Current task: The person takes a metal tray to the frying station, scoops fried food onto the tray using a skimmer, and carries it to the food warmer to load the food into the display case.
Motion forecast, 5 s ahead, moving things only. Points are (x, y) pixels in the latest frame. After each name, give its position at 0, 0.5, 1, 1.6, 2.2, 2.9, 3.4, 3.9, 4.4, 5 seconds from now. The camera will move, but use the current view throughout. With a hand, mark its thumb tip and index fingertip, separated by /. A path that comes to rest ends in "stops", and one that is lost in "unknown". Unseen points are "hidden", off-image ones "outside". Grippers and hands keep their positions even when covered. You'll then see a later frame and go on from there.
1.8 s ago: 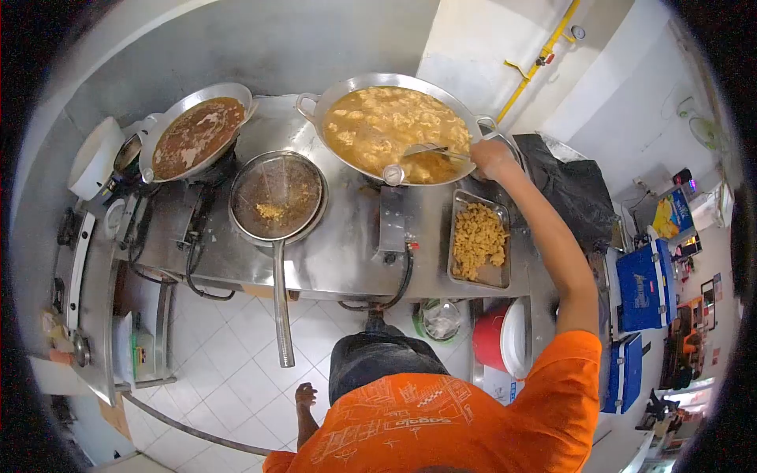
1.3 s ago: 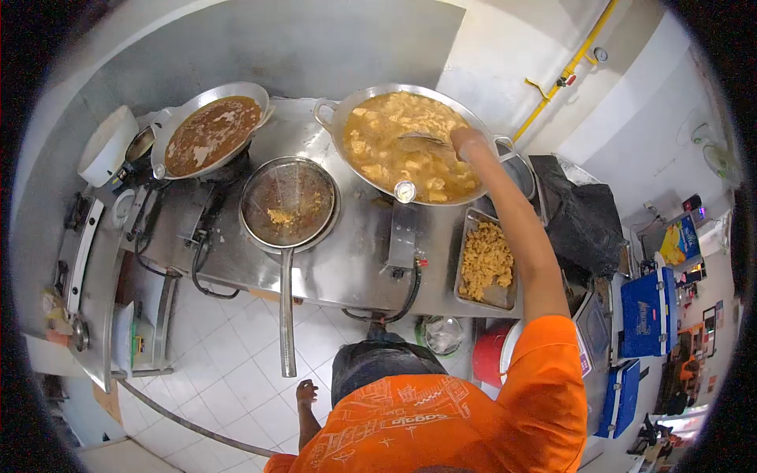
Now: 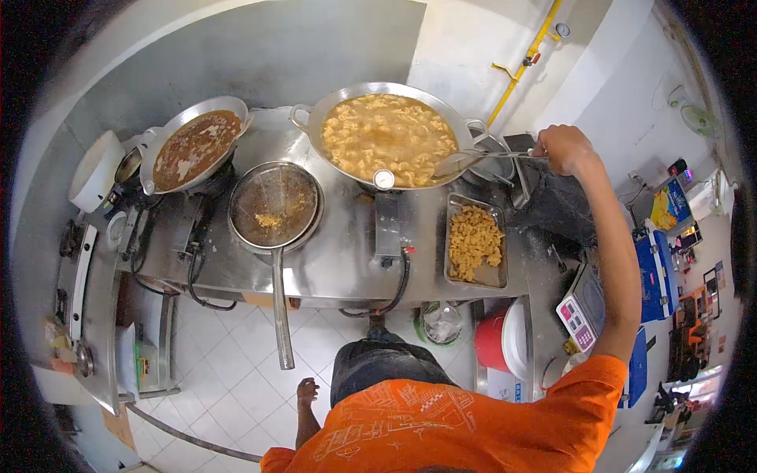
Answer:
small wire mesh skimmer: (461, 161) (415, 165) (396, 134) (387, 116) (459, 160) (403, 151) (388, 125) (386, 118) (442, 100) (421, 94)
left hand: (312, 380)/(313, 379) (313, 391)/(311, 385) (313, 374)/(312, 369) (310, 381)/(313, 379) (314, 361)/(316, 358) (311, 380)/(311, 379) (316, 371)/(316, 367) (311, 370)/(312, 367) (310, 381)/(315, 383) (316, 376)/(313, 372)
right hand: (553, 161)/(546, 156) (482, 180)/(475, 175) (429, 142)/(428, 141) (447, 135)/(443, 130) (560, 163)/(540, 152) (458, 162)/(456, 158) (426, 135)/(426, 127) (433, 140)/(433, 136) (495, 145)/(489, 134) (464, 128)/(460, 121)

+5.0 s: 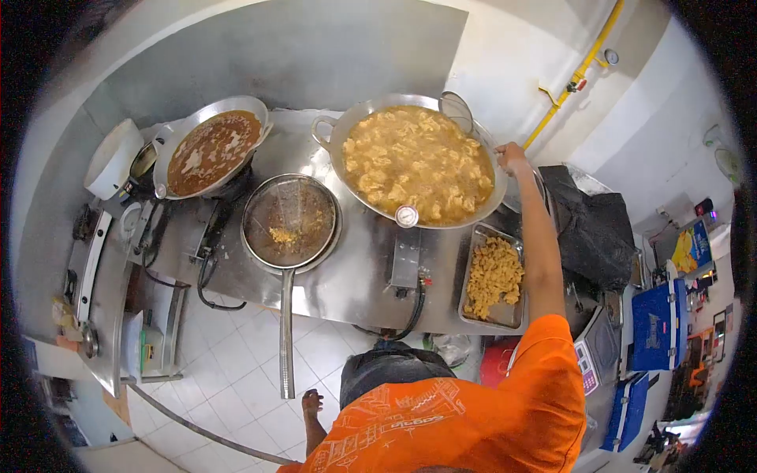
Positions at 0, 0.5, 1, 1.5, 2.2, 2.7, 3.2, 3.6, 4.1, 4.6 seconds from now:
small wire mesh skimmer: (457, 114) (426, 136) (432, 149) (408, 162) (293, 186) (297, 226) stops
left hand: (317, 392)/(315, 387) (327, 382)/(325, 377) (319, 378)/(318, 374) (312, 401)/(310, 396) (323, 401)/(325, 399) (292, 347)/(323, 336) (456, 466)/(464, 462) (548, 455)/(555, 451) (594, 429)/(592, 424) (622, 367)/(621, 373)
right hand: (500, 159)/(496, 151) (488, 178)/(481, 174) (517, 220)/(506, 205) (481, 235)/(470, 220) (356, 285)/(349, 268) (360, 299)/(352, 291) (471, 358)/(465, 356) (495, 377)/(491, 375) (505, 365)/(500, 364) (504, 366)/(500, 367)

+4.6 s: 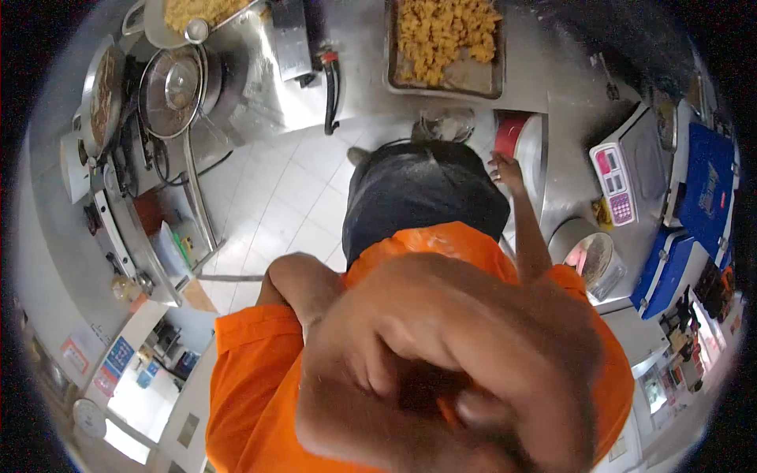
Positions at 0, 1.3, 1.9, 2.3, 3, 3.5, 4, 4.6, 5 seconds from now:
metal tray of golden fried pieces: (446, 38) (443, 33) (437, 78) (468, 172) (491, 261) (508, 247) (605, 277) (676, 246) (704, 213)
left hand: outside (425, 109)/(421, 109) (376, 106)/(355, 93) (393, 149)/(396, 124) (475, 209)/(485, 190) (483, 192)/(495, 171) (607, 233)/(611, 223) (675, 214)/(676, 206) (701, 185)/(702, 184)
right hand: (495, 154)/(491, 154) (486, 89)/(490, 86) (511, 56)/(511, 51) (541, 209)/(542, 203) (506, 308)/(509, 303) (519, 296)/(523, 292) (587, 320)/(585, 317) (669, 275)/(666, 273) (700, 241)/(696, 242)

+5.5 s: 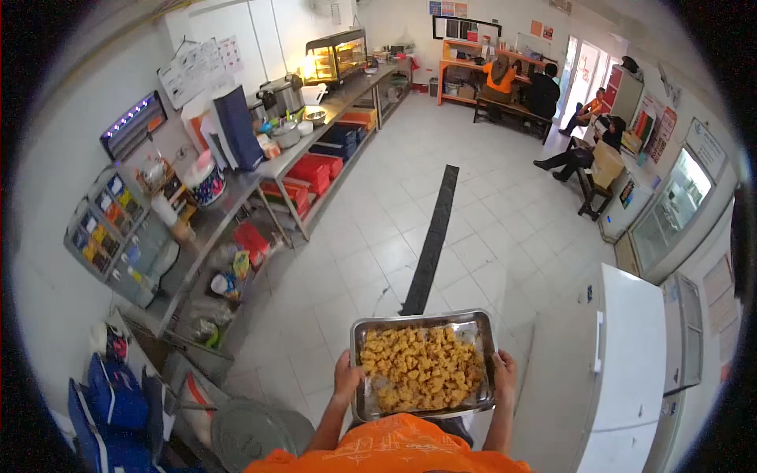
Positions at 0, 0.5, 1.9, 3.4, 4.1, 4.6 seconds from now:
metal tray of golden fried pieces: (422, 367) (402, 226) (380, 90) (363, 68) stops
knife with cream handle: hidden hidden hidden (328, 86) (361, 67) (376, 53)
left hand: (361, 364)/(361, 351) (353, 222)/(351, 217) (357, 87)/(353, 87) (351, 89)/(349, 92) (345, 96)/(345, 97) (355, 88)/(344, 89)
right hand: (494, 356)/(495, 352) (453, 210)/(454, 212) (402, 78)/(404, 81) (331, 83)/(330, 87) (368, 65)/(368, 66) (380, 52)/(379, 54)

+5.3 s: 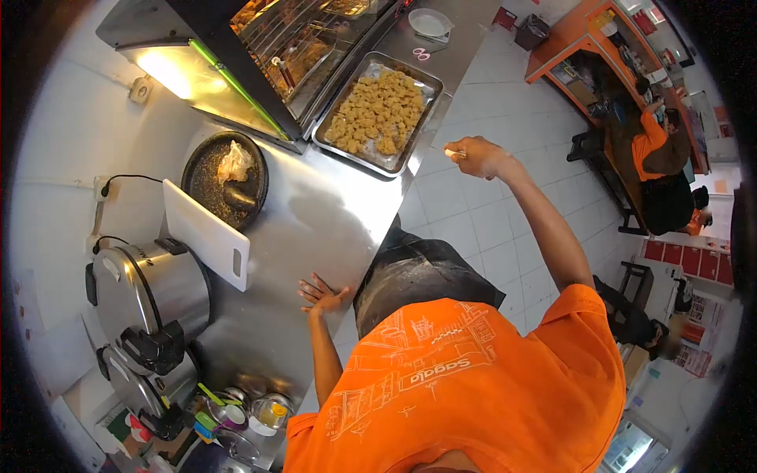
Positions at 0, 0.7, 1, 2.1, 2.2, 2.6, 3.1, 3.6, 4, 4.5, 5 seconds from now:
knife with cream handle: (452, 154) hidden hidden (293, 220) stops
left hand: (352, 290)/(310, 276) (351, 293)/(308, 278) (348, 291)/(308, 276) (341, 282)/(307, 275) (328, 272)/(303, 267) (244, 216)/(233, 214) (343, 217)/(336, 215) (425, 169)/(419, 168) (515, 95)/(515, 93) (517, 62)/(516, 60) (501, 10)/(500, 5)
right hand: (460, 157)/(451, 157) (414, 126)/(408, 120) (348, 133)/(350, 130) (240, 160)/(242, 146) (232, 159)/(238, 148) (248, 201)/(239, 202) (323, 185)/(310, 177) (425, 157)/(414, 105) (511, 88)/(502, 68) (515, 49)/(511, 31) (503, 8)/outside

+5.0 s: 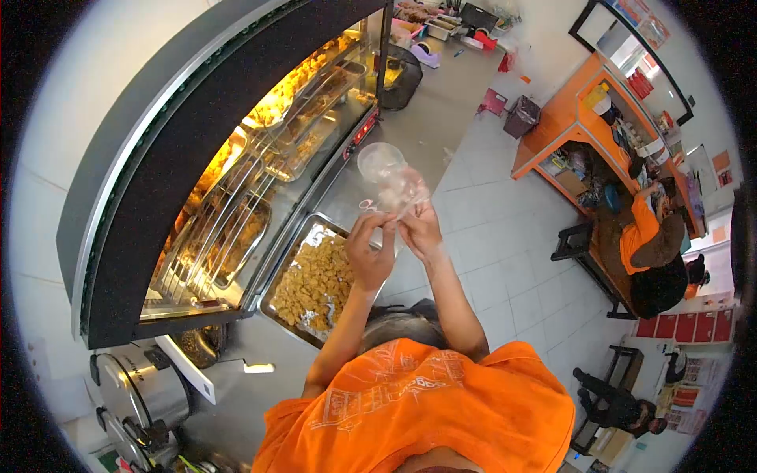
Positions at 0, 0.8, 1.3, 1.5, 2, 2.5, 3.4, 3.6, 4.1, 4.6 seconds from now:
sliding glass door of food warmer: (313, 112) (313, 112) (319, 110) (316, 111) (283, 159) (237, 218) stops
large metal tray of mixed orange and golden fried food: (298, 83) (298, 83) (298, 83) (298, 83) (298, 83) (298, 83) (304, 88) (313, 86) (327, 98) (402, 126)
left hand: (392, 222)/(390, 216) (414, 158)/(412, 155) (430, 154)/(425, 146) (410, 187)/(405, 183) (420, 183)/(417, 179) (422, 198)/(418, 194) (412, 207)/(410, 206) (415, 212)/(413, 210) (412, 213)/(411, 210) (407, 216)/(405, 214)
right hand: (400, 211)/(406, 175) (375, 121)/(367, 105) (378, 58)/(380, 49) (372, 61)/(372, 58) (351, 104)/(352, 101) (326, 151)/(321, 147) (385, 45)/(382, 48) (377, 65)/(376, 68) (389, 87)/(381, 91) (480, 137)/(476, 138)

